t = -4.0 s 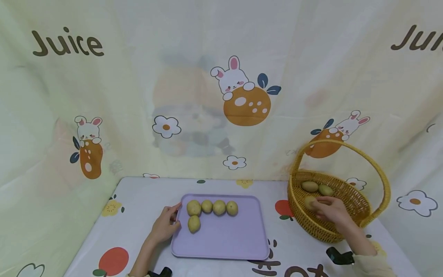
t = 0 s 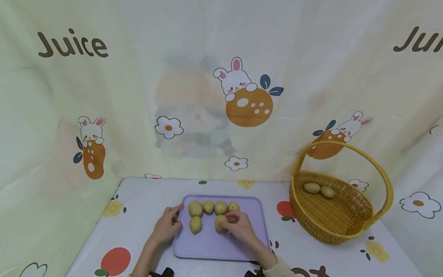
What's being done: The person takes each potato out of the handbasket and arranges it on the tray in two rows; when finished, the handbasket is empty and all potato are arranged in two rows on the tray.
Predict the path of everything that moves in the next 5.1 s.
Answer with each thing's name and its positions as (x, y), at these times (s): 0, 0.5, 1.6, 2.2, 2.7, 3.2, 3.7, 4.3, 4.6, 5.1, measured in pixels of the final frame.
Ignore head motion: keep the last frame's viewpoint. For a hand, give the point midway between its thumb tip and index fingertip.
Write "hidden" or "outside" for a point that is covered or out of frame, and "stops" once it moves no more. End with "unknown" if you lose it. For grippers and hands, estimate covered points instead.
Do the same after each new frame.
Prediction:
small yellow potato: (221, 223) (217, 224) (208, 222) stops
right hand: (230, 218) (226, 218) (219, 217) (225, 215) (233, 211) (243, 206) (259, 199) (283, 189) (295, 185) (314, 184)

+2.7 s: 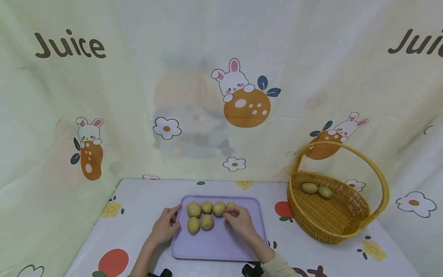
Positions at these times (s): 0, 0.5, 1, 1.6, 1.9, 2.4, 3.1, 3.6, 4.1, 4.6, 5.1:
right hand: (231, 212) (241, 206) (257, 199) (281, 190) (293, 185) (311, 185) (330, 191) (331, 190) (329, 189) (331, 191) (332, 191)

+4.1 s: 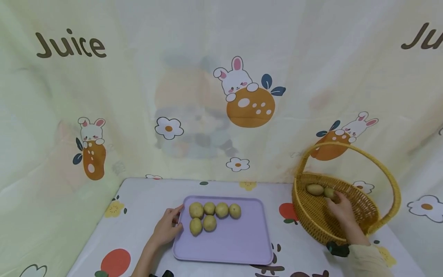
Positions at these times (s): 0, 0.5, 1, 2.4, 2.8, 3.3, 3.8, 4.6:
small yellow potato: (331, 193) (332, 196) (333, 198) (321, 202) (318, 204) (315, 203) (314, 200) (311, 199)
right hand: (336, 191) (338, 193) (339, 193) (329, 196) (324, 199) (321, 197) (321, 195) (318, 193)

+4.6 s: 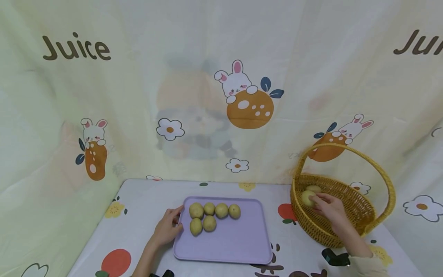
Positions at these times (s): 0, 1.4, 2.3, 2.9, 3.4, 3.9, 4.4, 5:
small yellow potato: (309, 199) (276, 202) (251, 213) (239, 218) (232, 222) (226, 226) stops
right hand: (316, 193) (283, 198) (258, 207) (248, 212) (242, 216) (235, 219) stops

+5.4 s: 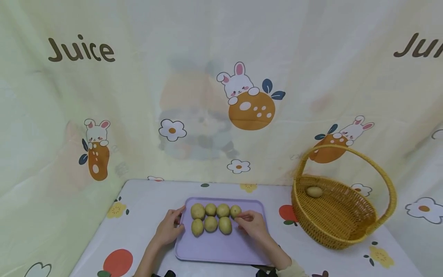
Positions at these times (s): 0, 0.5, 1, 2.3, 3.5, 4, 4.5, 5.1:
right hand: (244, 216) (256, 209) (266, 204) (295, 188) (320, 186) (323, 183) unknown

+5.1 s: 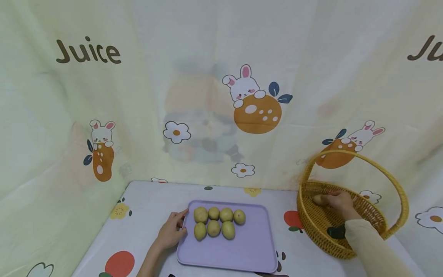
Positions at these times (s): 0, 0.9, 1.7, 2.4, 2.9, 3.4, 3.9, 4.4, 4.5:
small yellow potato: (320, 199) (316, 204) (307, 200) (307, 201) (309, 197) (312, 197) (311, 198) (306, 198) (305, 199)
right hand: (328, 194) (334, 199) (314, 195) (310, 198) (312, 195) (316, 193) (319, 193) (313, 194) (311, 195)

